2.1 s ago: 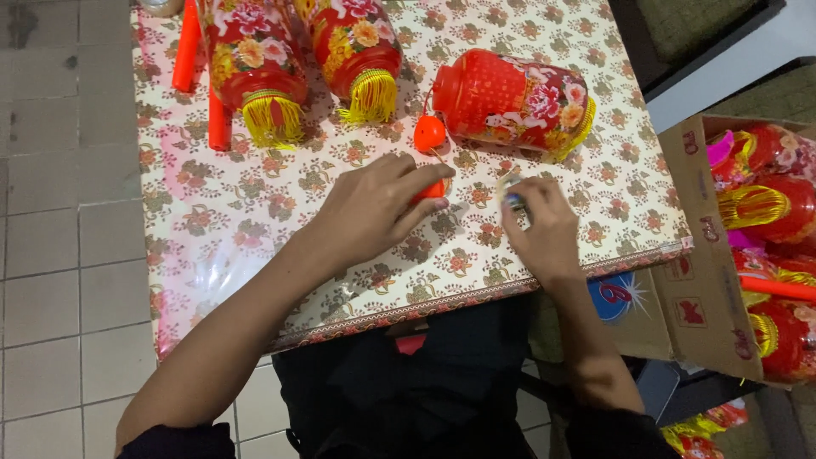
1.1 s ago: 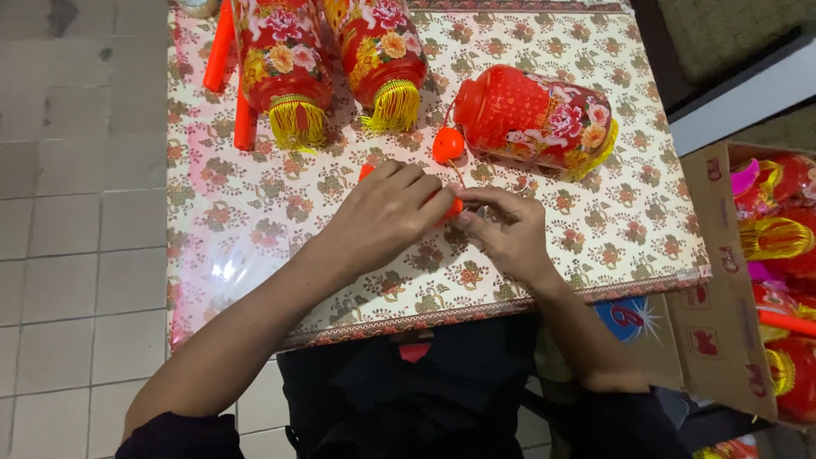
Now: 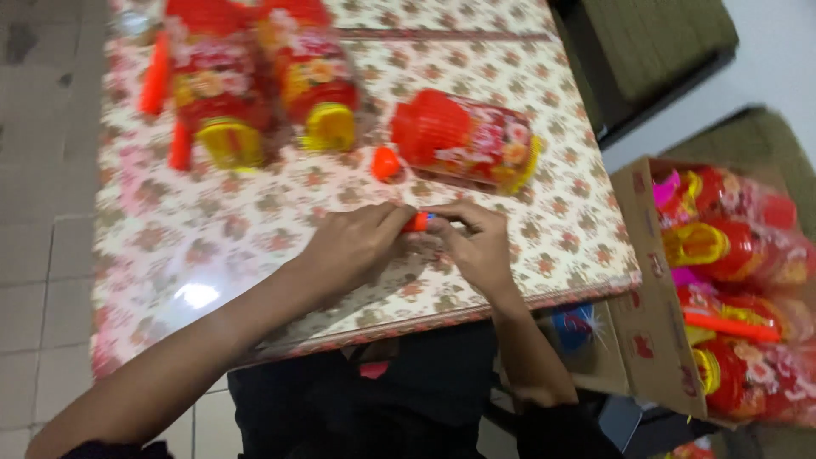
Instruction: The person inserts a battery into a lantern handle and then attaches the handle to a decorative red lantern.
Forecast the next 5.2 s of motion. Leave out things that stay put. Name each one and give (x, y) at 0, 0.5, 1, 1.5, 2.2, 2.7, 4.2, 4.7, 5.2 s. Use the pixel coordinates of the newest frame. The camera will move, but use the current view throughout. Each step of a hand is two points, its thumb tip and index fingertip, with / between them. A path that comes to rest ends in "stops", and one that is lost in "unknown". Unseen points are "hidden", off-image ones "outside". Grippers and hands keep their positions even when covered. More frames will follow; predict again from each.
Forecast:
orange tube lantern handle: (389, 224) (362, 228) (344, 222) (340, 221) (343, 229) (321, 212) (319, 221) (312, 229) (308, 224)
orange conical handle cap: (400, 231) (400, 231) (400, 231) (400, 231) (400, 231) (387, 229) (358, 208) (348, 221) (350, 211)
blue and white battery: (433, 222) (406, 214) (429, 198) (438, 212) (418, 219) hidden hidden hidden hidden
left hand: (409, 236)/(406, 214) (387, 229)/(390, 207) (364, 230)/(362, 201) (362, 232)/(363, 208) (357, 236)/(362, 218) (323, 216)/(346, 188) (332, 214)/(342, 200) (329, 222)/(341, 221) (342, 227)/(344, 207)
right hand: (427, 217)/(425, 208) (407, 209)/(414, 204) (441, 188)/(437, 170) (445, 210)/(455, 207) (419, 239)/(419, 234) (391, 242)/(395, 222) (366, 219)/(361, 212) (360, 227)/(354, 227) (364, 229)/(350, 199)

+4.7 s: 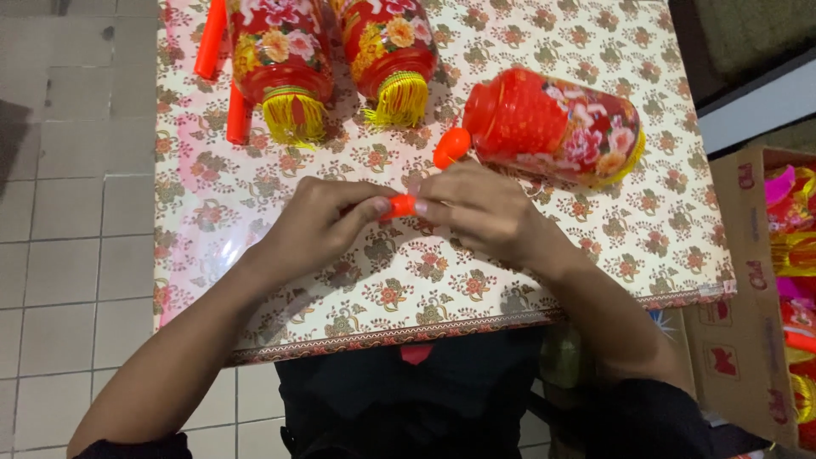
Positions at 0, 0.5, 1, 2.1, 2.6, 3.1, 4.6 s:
red floral lantern with yellow tassel: (553, 126) (553, 126) (553, 126) (553, 126) (553, 126) (553, 126) (535, 89)
orange tube lantern handle: (367, 208) (363, 202) (370, 222) (373, 192) (373, 185) (370, 187) (368, 166)
orange conical handle cap: (412, 205) (412, 195) (409, 208) (432, 190) (426, 182) (425, 187) (391, 133)
left hand: (387, 203)/(397, 202) (401, 210)/(404, 188) (389, 200)/(401, 232) (394, 191)/(396, 185) (391, 194)/(394, 178) (391, 201)/(392, 177) (392, 174)/(381, 163)
right hand: (420, 212)/(416, 213) (423, 214)/(413, 180) (412, 221)/(409, 212) (416, 201)/(422, 182) (426, 189)/(429, 176) (417, 195)/(424, 174) (502, 126)/(568, 20)

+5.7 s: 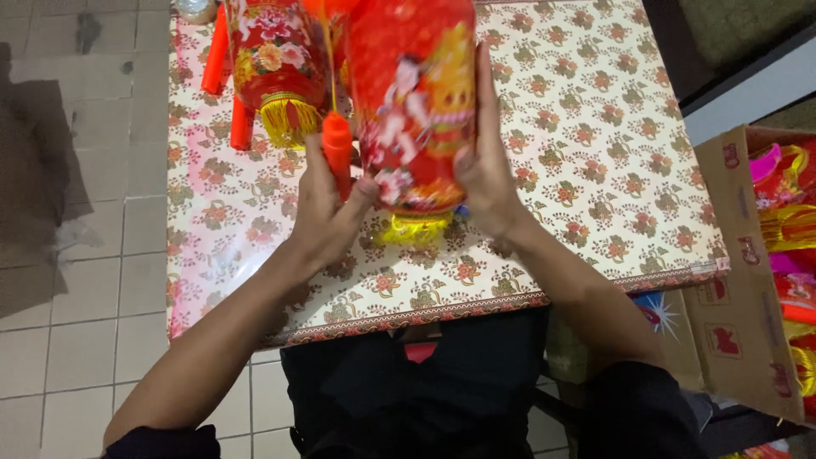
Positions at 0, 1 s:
red floral lantern with yellow tassel: (413, 102) (414, 130)
orange conical handle cap: (335, 125) (306, 102)
left hand: (373, 176)/(352, 129) (386, 204)/(362, 138)
right hand: (457, 152)/(476, 54) (476, 137)/(484, 41)

